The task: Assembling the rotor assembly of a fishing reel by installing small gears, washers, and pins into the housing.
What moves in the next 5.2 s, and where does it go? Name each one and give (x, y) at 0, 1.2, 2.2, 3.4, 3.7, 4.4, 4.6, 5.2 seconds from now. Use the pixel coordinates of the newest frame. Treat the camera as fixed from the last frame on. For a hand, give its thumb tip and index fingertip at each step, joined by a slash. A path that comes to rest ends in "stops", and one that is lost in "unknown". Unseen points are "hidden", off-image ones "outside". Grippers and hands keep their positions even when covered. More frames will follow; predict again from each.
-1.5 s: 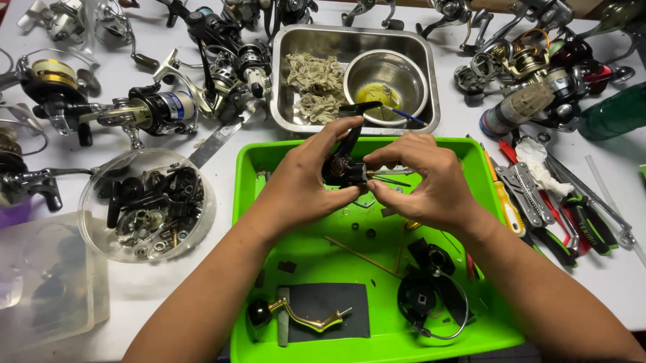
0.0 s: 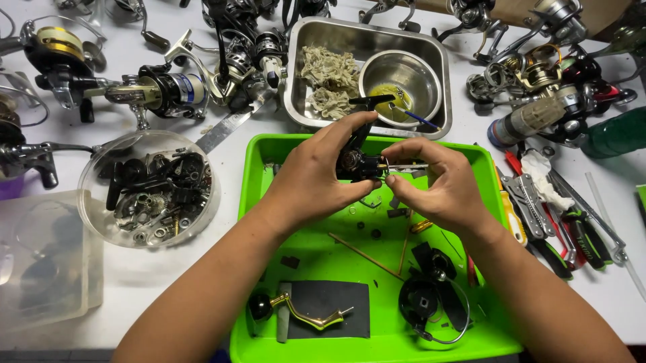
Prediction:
black fishing reel body with shaft: (358, 164) (362, 165) (354, 143) (311, 132) (315, 137) (314, 137) (312, 137) (318, 138)
left hand: (369, 180)/(378, 109) (370, 186)/(385, 112) (375, 165)/(344, 84) (333, 150)/(288, 77) (336, 155)/(298, 82) (333, 159)/(295, 86) (330, 159)/(292, 85) (338, 158)/(299, 82)
right hand: (389, 179)/(386, 153) (381, 179)/(381, 155) (404, 205)/(390, 176) (383, 151)/(367, 141) (390, 157)/(371, 164) (395, 165)/(371, 170) (390, 166)/(369, 172) (358, 187)/(360, 183)

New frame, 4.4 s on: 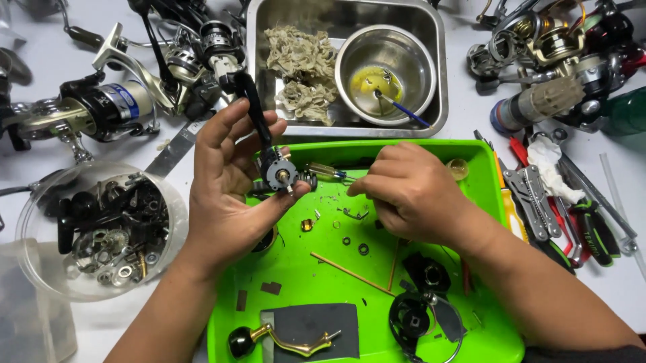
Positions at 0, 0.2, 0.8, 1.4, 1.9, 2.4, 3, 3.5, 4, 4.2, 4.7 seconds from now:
black fishing reel body with shaft: (278, 171) (276, 170) (283, 171) (290, 175) (303, 194) (302, 191) (303, 192) (300, 190) (281, 164) stops
left hand: (305, 192)/(245, 110) (301, 191)/(243, 109) (311, 190)/(249, 107) (315, 195)/(257, 108) (327, 215)/(279, 121) (327, 215)/(284, 122) (327, 220)/(287, 123) (324, 218)/(281, 121) (311, 185)/(254, 106) stops
right hand: (382, 182)/(354, 191) (376, 184)/(352, 193) (342, 204)/(344, 199) (337, 203)/(338, 204) (352, 186)/(345, 183) (336, 190)/(335, 187) (333, 193)/(331, 187) (353, 171)/(356, 160) (325, 243)/(336, 237) (329, 263)/(323, 259) (327, 259)/(336, 259)

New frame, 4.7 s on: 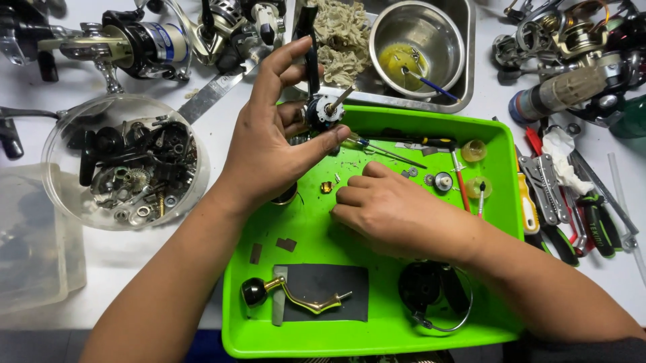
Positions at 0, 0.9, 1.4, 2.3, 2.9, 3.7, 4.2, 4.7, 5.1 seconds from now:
black fishing reel body with shaft: (323, 111) (354, 164) (351, 169) (333, 122) (335, 125) (333, 127) (342, 148) (344, 154) (339, 153)
small silver pin: (337, 177) (337, 177) (337, 177) (337, 177) (349, 162) (369, 134) hidden hidden hidden
left hand: (349, 135)/(308, 47) (357, 189)/(374, 110) (360, 192)/(378, 118) (353, 151)/(337, 71) (351, 150)/(338, 77) (352, 147)/(334, 72) (355, 173)/(359, 99) (358, 181)/(363, 103) (357, 182)/(360, 103)
right hand: (346, 220)/(355, 221) (372, 164)/(381, 157) (368, 173)/(372, 161) (369, 175)/(364, 167) (343, 180)/(348, 180) (378, 136)/(372, 135) (436, 134)/(428, 133) (400, 153)/(389, 146) (361, 168)/(361, 158)

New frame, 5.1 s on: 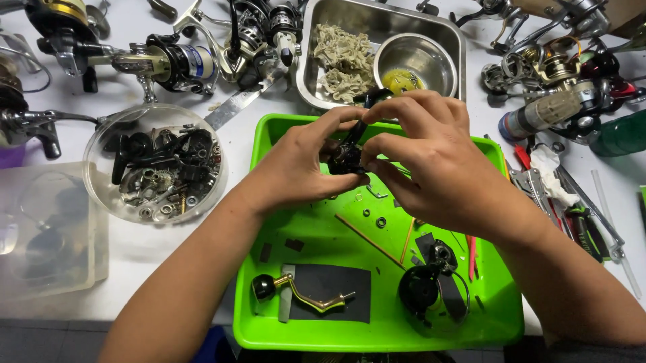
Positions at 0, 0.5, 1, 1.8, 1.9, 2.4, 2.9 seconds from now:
black fishing reel body with shaft: (348, 157) (345, 154) (353, 147) (314, 103) (314, 104) (311, 102) (310, 100)
crumpled beige rag: (343, 48) (343, 48) (343, 48) (343, 48) (343, 48) (324, 44) (327, 46)
left hand: (364, 183)/(368, 113) (364, 177)/(369, 113) (368, 170)/(367, 103) (334, 121)/(297, 58) (334, 122)/(296, 57) stops
right hand: (368, 168)/(368, 160) (361, 158)/(365, 152) (462, 112)/(490, 92) (434, 68)/(420, 47) (382, 56)/(367, 40) (355, 51)/(343, 41) (355, 45)/(346, 47)

